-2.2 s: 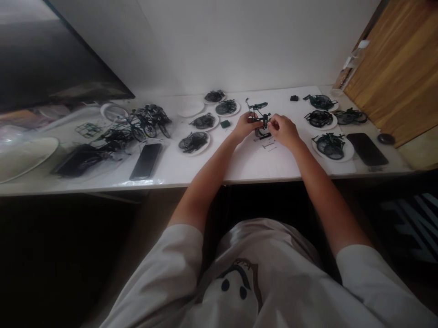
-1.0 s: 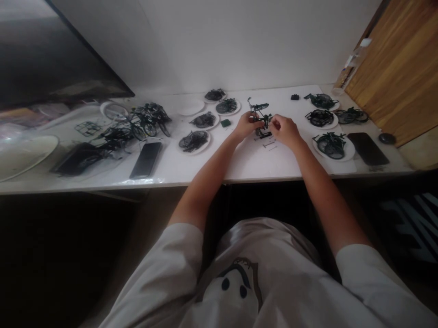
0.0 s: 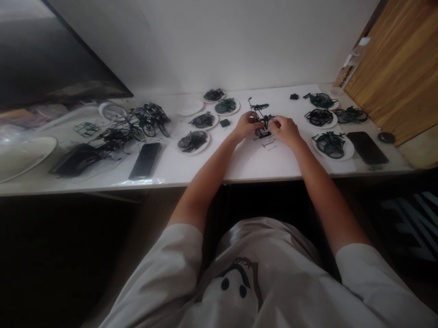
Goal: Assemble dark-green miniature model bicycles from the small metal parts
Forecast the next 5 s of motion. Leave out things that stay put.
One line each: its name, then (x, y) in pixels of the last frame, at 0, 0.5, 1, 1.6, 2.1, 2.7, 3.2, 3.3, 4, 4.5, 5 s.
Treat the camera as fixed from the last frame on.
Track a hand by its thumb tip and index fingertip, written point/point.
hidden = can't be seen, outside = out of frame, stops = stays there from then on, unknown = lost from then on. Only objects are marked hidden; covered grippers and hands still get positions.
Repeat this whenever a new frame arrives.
dark-green miniature bicycle frame with front wheel: (261, 116) (261, 116) (261, 116) (262, 116) (263, 112) (264, 108) (270, 106) (269, 106) (263, 107) stops
left hand: (263, 125)/(257, 119) (263, 125)/(257, 118) (263, 125)/(257, 119) (264, 125)/(257, 119) (265, 122)/(257, 116) (266, 122)/(260, 112) (263, 113)/(259, 114) (264, 112)/(260, 113) (272, 116)/(264, 112) (271, 114)/(264, 113) (269, 112)/(262, 112)
right hand: (270, 123)/(272, 130) (269, 123)/(272, 130) (270, 125)/(272, 131) (270, 124)/(274, 131) (270, 113)/(274, 124) (265, 115)/(271, 121) (271, 113)/(276, 119) (271, 114)/(276, 120) (266, 117)/(271, 126) stops

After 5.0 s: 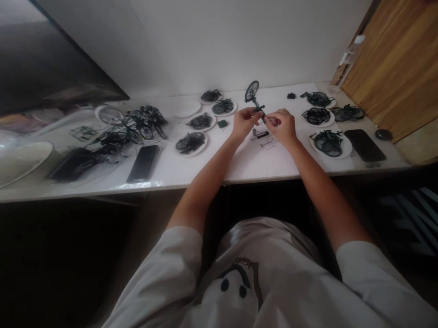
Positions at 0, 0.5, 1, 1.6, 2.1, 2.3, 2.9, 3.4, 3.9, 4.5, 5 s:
dark-green miniature bicycle frame with front wheel: (257, 107) (256, 107) (255, 106) (255, 106) (255, 106) (255, 106) (253, 104) (249, 100) (243, 102) (239, 102) (238, 102)
left hand: (266, 111)/(259, 112) (266, 109)/(259, 112) (264, 108)/(259, 109) (263, 106)/(257, 107) (262, 107)/(257, 106) (262, 106)/(256, 106) (261, 103)/(256, 104) (258, 102)/(253, 101) (251, 99)/(244, 99) (250, 100)/(241, 98) (245, 99)/(238, 99)
right hand: (262, 118)/(266, 123) (266, 118)/(269, 122) (269, 118)/(270, 124) (269, 119)/(271, 122) (269, 117)/(271, 121) (269, 118)/(271, 122) (266, 117)/(265, 121) (266, 117)/(265, 120) (284, 104)/(282, 114) (265, 136)/(263, 131) (266, 136)/(263, 131)

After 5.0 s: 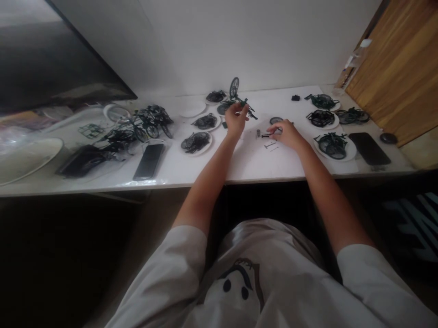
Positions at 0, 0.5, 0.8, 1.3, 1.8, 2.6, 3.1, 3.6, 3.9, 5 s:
dark-green miniature bicycle frame with front wheel: (243, 103) (244, 103) (245, 103) (246, 104) (249, 105) (251, 106) (236, 98) (232, 98) (239, 101) (252, 105)
miniature spoked bicycle wheel: (276, 120) (276, 120) (276, 120) (276, 120) (279, 126) (282, 123) (309, 102) (301, 105) (293, 110) (284, 117)
left hand: (250, 101)/(243, 101) (250, 102)/(246, 103) (250, 103)/(246, 103) (253, 105)/(248, 104) (256, 106)/(251, 105) (258, 108)/(253, 107) (246, 95)/(242, 97) (241, 93)/(237, 92) (249, 98)/(244, 99) (259, 109)/(253, 107)
right hand: (269, 137)/(267, 133) (285, 117)/(282, 115) (295, 110)/(293, 110) (285, 126)/(279, 119) (277, 130)/(277, 123) (281, 123)/(280, 123) (312, 98)/(303, 102) (303, 101)/(296, 104) (293, 103)/(290, 107) (278, 117)/(283, 118)

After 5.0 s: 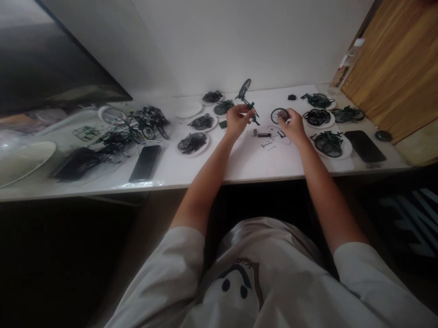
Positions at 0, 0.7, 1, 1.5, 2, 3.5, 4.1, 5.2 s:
miniature spoked bicycle wheel: (280, 116) (278, 117) (276, 118) (274, 119) (271, 120) (282, 107) stops
left hand: (255, 109)/(250, 107) (258, 108)/(251, 107) (259, 109)/(252, 108) (260, 109)/(252, 109) (261, 110)/(251, 112) (257, 119)/(259, 112) stops
right hand: (274, 117)/(279, 118) (272, 118)/(278, 119) (270, 119)/(277, 120) (270, 121)/(275, 121) (267, 123)/(271, 121) (286, 104)/(279, 107) stops

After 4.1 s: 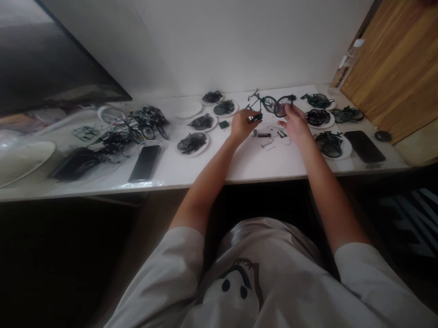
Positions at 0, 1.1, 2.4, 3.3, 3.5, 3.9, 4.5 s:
miniature spoked bicycle wheel: (283, 107) (283, 107) (267, 116) stops
left hand: (258, 121)/(259, 115) (258, 121)/(259, 115) (259, 107)/(253, 109) (265, 110)/(257, 113) stops
right hand: (287, 104)/(280, 107) (287, 103)/(282, 108) (267, 119)/(275, 122) stops

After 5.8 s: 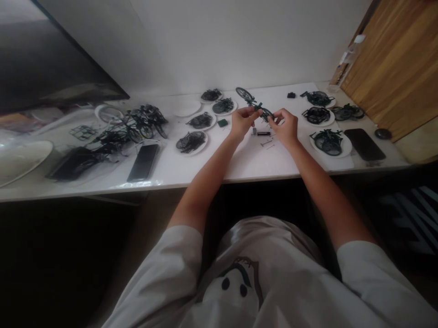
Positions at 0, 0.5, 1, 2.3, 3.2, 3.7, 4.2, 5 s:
miniature spoked bicycle wheel: (266, 115) (266, 116) (267, 118) (269, 119) (264, 116) (257, 114) stops
right hand: (267, 116)/(273, 119) (263, 123)/(267, 113) (261, 127)/(267, 118) (267, 122)/(270, 117) (262, 126)/(261, 110) (276, 114)/(276, 110) (281, 114)/(279, 115) (278, 121)/(277, 121)

